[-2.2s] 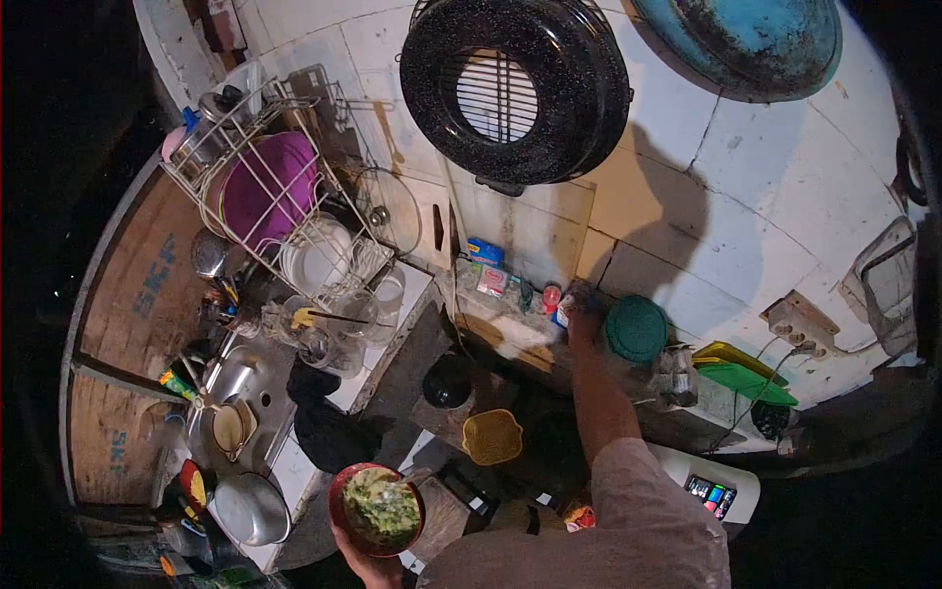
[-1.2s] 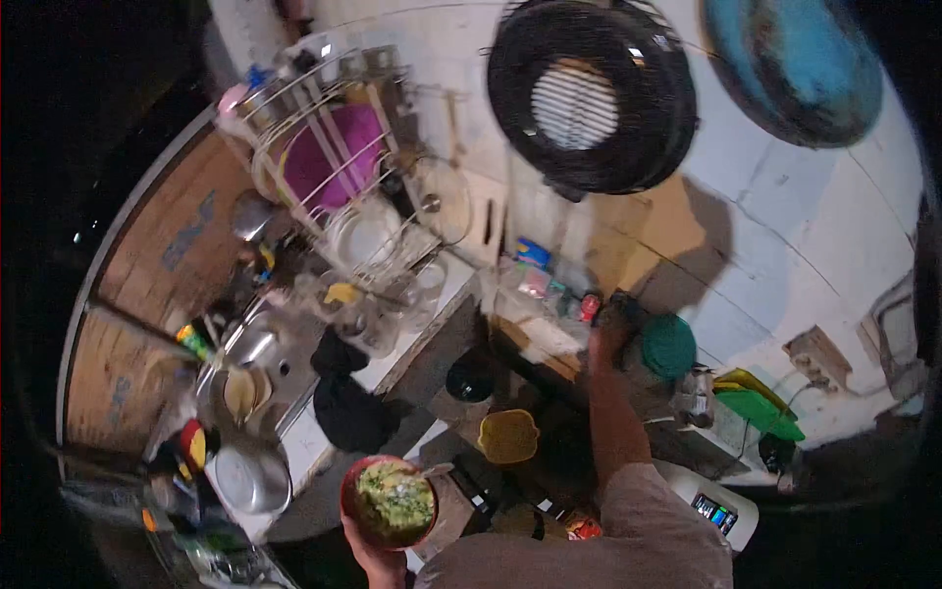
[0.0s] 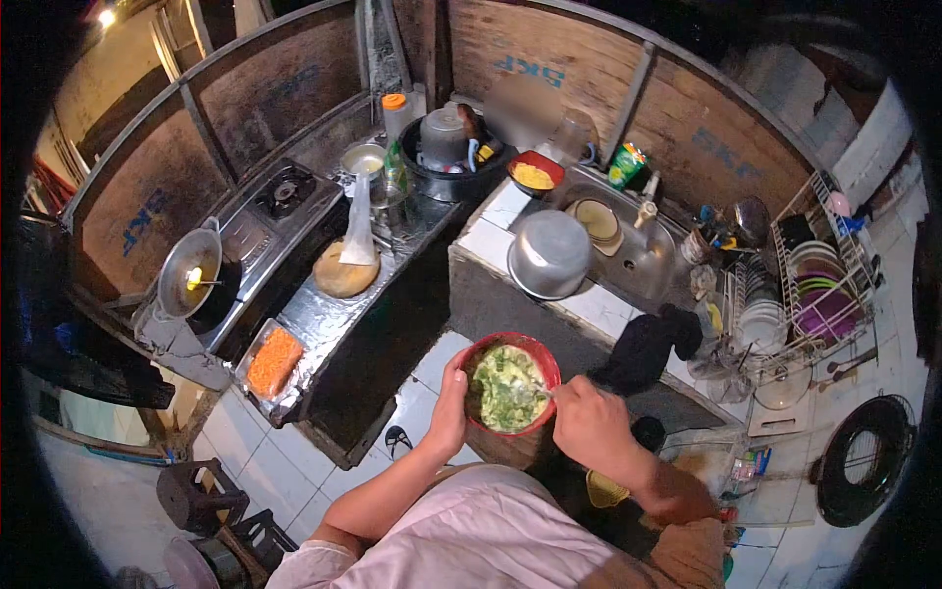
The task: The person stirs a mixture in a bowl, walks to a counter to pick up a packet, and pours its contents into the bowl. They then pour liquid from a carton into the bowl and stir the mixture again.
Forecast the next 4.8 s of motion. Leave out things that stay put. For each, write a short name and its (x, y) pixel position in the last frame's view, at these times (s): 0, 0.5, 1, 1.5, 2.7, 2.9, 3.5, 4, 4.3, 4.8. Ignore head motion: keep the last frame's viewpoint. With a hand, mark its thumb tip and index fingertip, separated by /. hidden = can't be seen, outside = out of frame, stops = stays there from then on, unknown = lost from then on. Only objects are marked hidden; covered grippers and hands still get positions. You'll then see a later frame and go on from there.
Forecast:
red bowl of egg and greens mixture: (508, 384) (359, 336) (330, 340) (340, 344) hidden hidden (363, 341) (397, 328) (388, 320) (404, 312)
metal spoon: (540, 392) (372, 322) (333, 318) (347, 325) (346, 322) (349, 316) (372, 307) (635, 169) (666, 246) (493, 244)
left hand: (456, 369)/(472, 351) (312, 316)/(342, 304) (287, 321)/(315, 306) (294, 329)/(323, 312) unknown
right hand: (569, 411)/(566, 403) (406, 354)/(402, 337) (350, 323)/(355, 318) (361, 325)/(376, 325) (361, 323)/(372, 320) (365, 318)/(375, 316) (394, 305)/(401, 302) (650, 177)/(656, 179) (680, 246)/(689, 247) (525, 246)/(531, 240)

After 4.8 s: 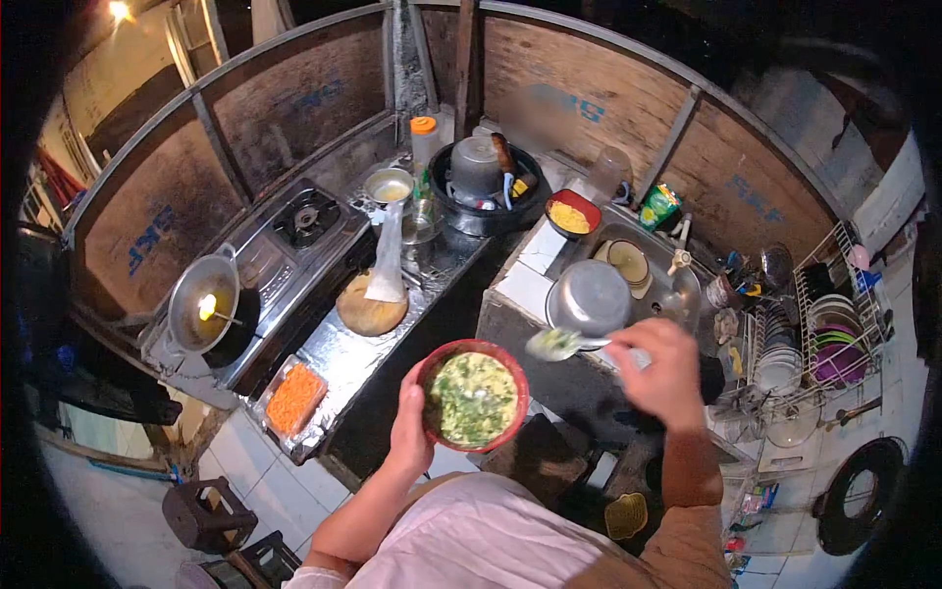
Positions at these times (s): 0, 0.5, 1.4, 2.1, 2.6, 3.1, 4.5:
red bowl of egg and greens mixture: (471, 395) (445, 419) (415, 426) (413, 434) stops
metal spoon: (580, 343) (450, 422) (429, 438) (414, 411) (431, 461) (410, 407) (419, 438)
left hand: (410, 385)/(431, 364) (387, 404)/(409, 380) (357, 416)/(378, 394) (356, 421)/(375, 398) (356, 416)/(373, 394) (353, 419)/(374, 397) (356, 425)/(372, 401)
right hand: (613, 348)/(618, 341) (479, 425)/(476, 417) (462, 462)/(456, 455) (452, 427)/(440, 417) (461, 475)/(443, 465) (436, 422)/(426, 413) (456, 439)/(455, 434)

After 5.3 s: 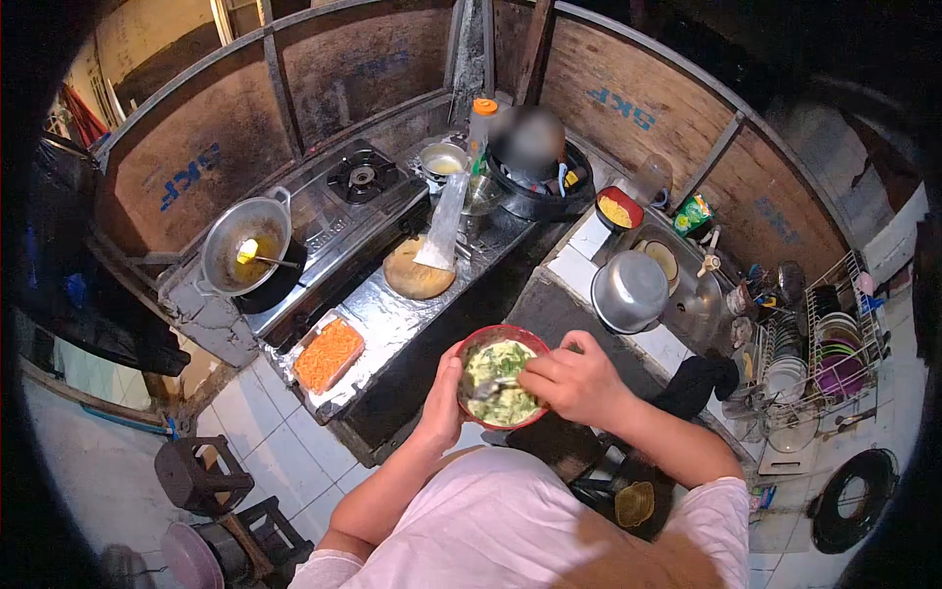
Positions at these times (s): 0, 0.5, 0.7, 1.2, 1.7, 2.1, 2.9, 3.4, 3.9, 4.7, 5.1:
red bowl of egg and greens mixture: (502, 377) (501, 375) (502, 375) (505, 376) (496, 378) (498, 383) (474, 373) (434, 353) (413, 333) (472, 239) (475, 228)
metal spoon: (500, 384) (506, 383) (523, 341) (535, 360) (533, 396) (516, 347) (485, 373) (452, 328) (440, 311) (498, 217) (484, 188)
right hand: (540, 385)/(528, 377) (542, 381)/(530, 369) (551, 352)/(547, 343) (551, 377)/(552, 367) (566, 406)/(551, 394) (539, 366)/(540, 362) (518, 382)/(509, 368) (472, 344)/(464, 333) (481, 330)/(466, 312) (529, 224)/(513, 214) (505, 194)/(497, 185)

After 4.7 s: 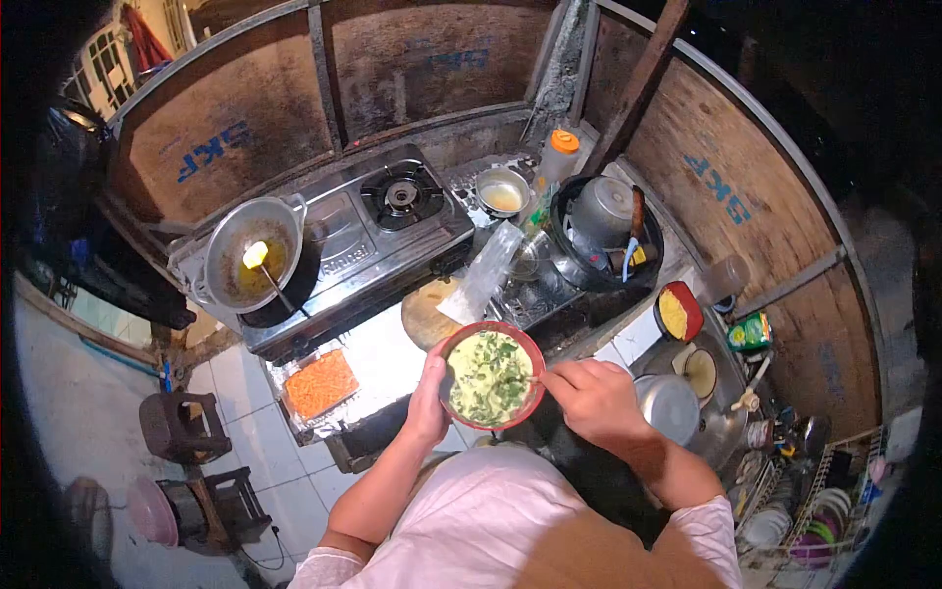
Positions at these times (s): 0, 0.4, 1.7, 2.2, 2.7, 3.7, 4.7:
red bowl of egg and greens mixture: (492, 375) (501, 355) (404, 394) (392, 389) (389, 392) stops
metal spoon: (528, 378) (525, 318) (425, 403) (400, 374) (399, 386) (407, 402) (410, 403)
left hand: (436, 357)/(455, 339) (450, 344)/(462, 327) (349, 377)/(371, 358) (341, 371)/(364, 349) (336, 369)/(360, 348) (339, 376)/(360, 354) (336, 376)/(360, 356)
right hand: (564, 401)/(549, 381) (551, 335)/(544, 318) (448, 417)/(449, 404) (432, 408)/(431, 400) (438, 400)/(413, 386) (430, 406)/(419, 396) (431, 416)/(436, 403)

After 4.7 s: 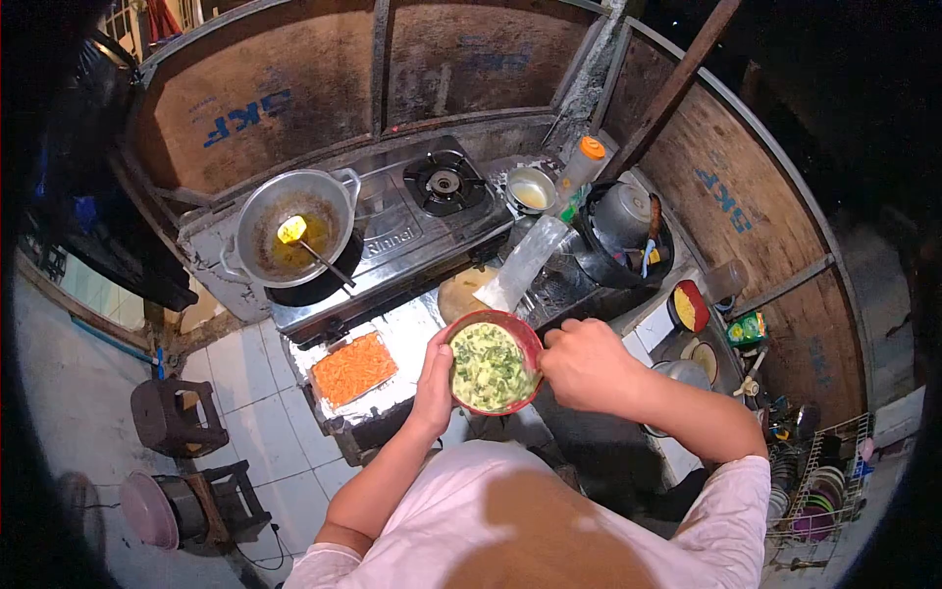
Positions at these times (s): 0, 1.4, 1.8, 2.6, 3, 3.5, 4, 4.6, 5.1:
red bowl of egg and greens mixture: (493, 364) (495, 362) (494, 364) (500, 382) (502, 384) (497, 382) (495, 379) (500, 372) (495, 360)
metal spoon: (531, 362) (523, 356) (522, 380) (518, 335) (515, 339) (494, 369) (505, 398) (516, 329) (534, 362)
left hand: (442, 344)/(456, 326) (446, 341)/(462, 325) (444, 341)/(458, 326) (456, 342)/(479, 335) (459, 345)/(484, 336) (456, 343)/(477, 337) (451, 343)/(472, 332) (455, 340)/(473, 329) (447, 340)/(459, 325)
right hand: (555, 372)/(558, 360) (562, 374)/(552, 361) (558, 381)/(552, 374) (550, 336)/(544, 328) (542, 347)/(532, 339) (531, 371)/(518, 363) (550, 396)/(535, 388) (547, 349)/(543, 335) (555, 367)/(556, 361)

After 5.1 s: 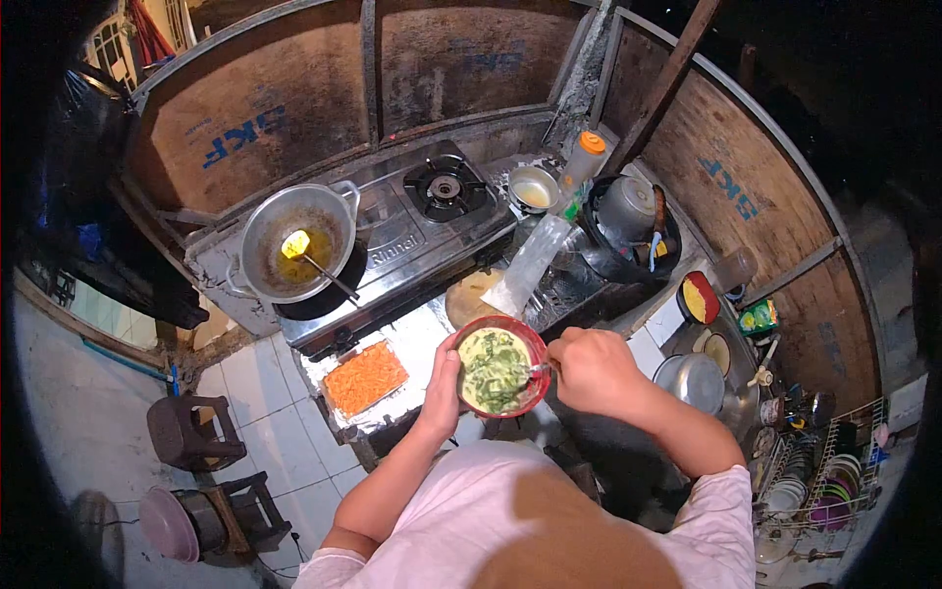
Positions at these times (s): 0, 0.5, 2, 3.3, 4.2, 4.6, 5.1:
metal spoon: (537, 368) (536, 336) (542, 346) (536, 355) (521, 336) (517, 370) (519, 332)
right hand: (558, 372)/(560, 366) (565, 364)/(560, 348) (575, 369)/(565, 350) (565, 368)/(561, 356) (542, 363)/(539, 343) (544, 384)/(532, 369) (547, 355)/(535, 337)

